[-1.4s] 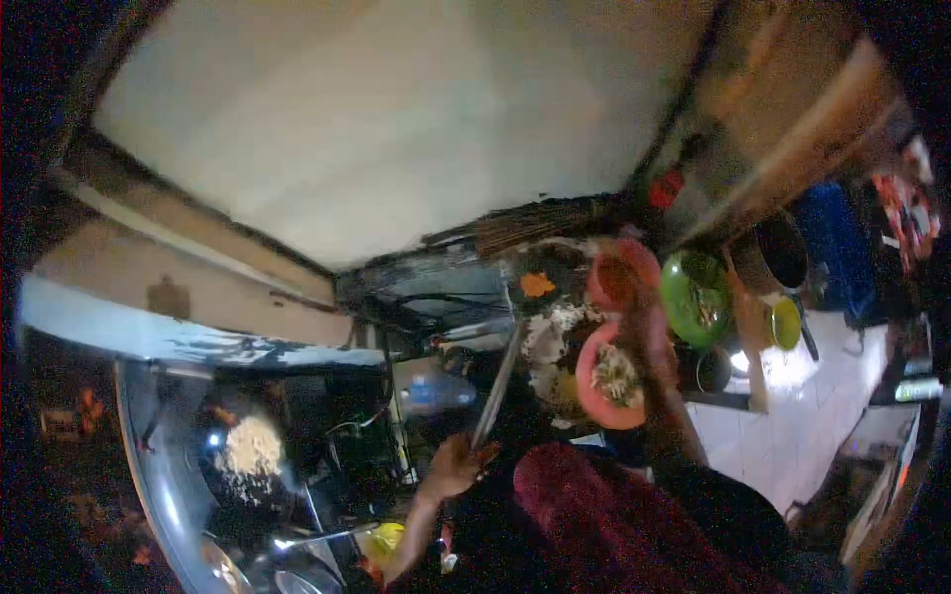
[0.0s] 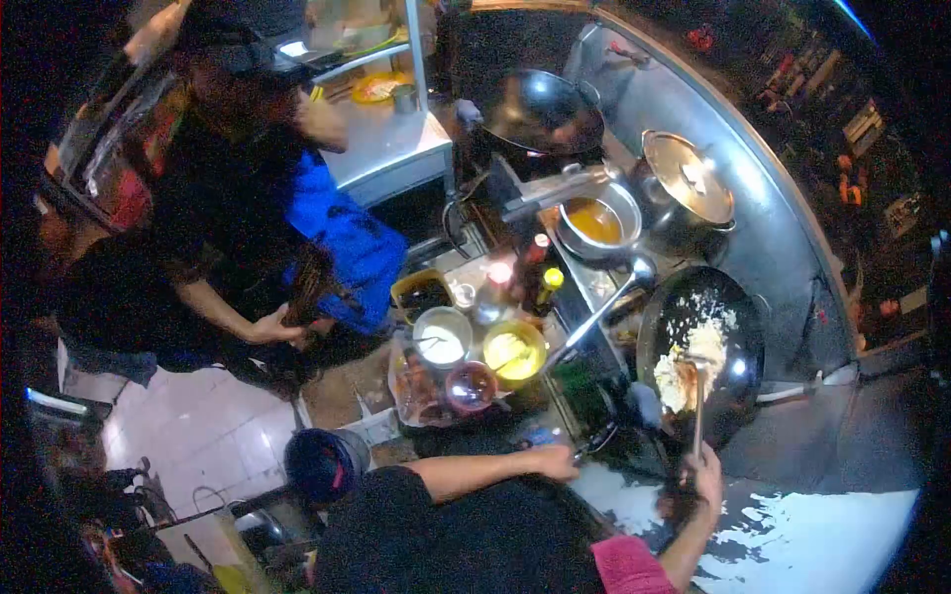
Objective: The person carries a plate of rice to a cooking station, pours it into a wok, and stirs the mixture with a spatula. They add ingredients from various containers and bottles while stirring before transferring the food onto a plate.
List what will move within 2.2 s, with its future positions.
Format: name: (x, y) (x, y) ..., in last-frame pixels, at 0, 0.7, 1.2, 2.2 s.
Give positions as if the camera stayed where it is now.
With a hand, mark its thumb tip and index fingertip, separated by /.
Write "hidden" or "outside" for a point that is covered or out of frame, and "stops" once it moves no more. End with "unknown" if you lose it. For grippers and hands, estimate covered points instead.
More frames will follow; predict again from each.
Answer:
long metal spatula: (698, 413) (684, 371) (676, 370) (683, 410)
left hand: (575, 474)/(563, 467) (588, 449)/(579, 450) (578, 426)/(570, 426) (557, 454)/(553, 452)
right hand: (691, 455)/(694, 445) (700, 408)/(699, 406) (685, 414)/(688, 402) (696, 442)/(698, 437)

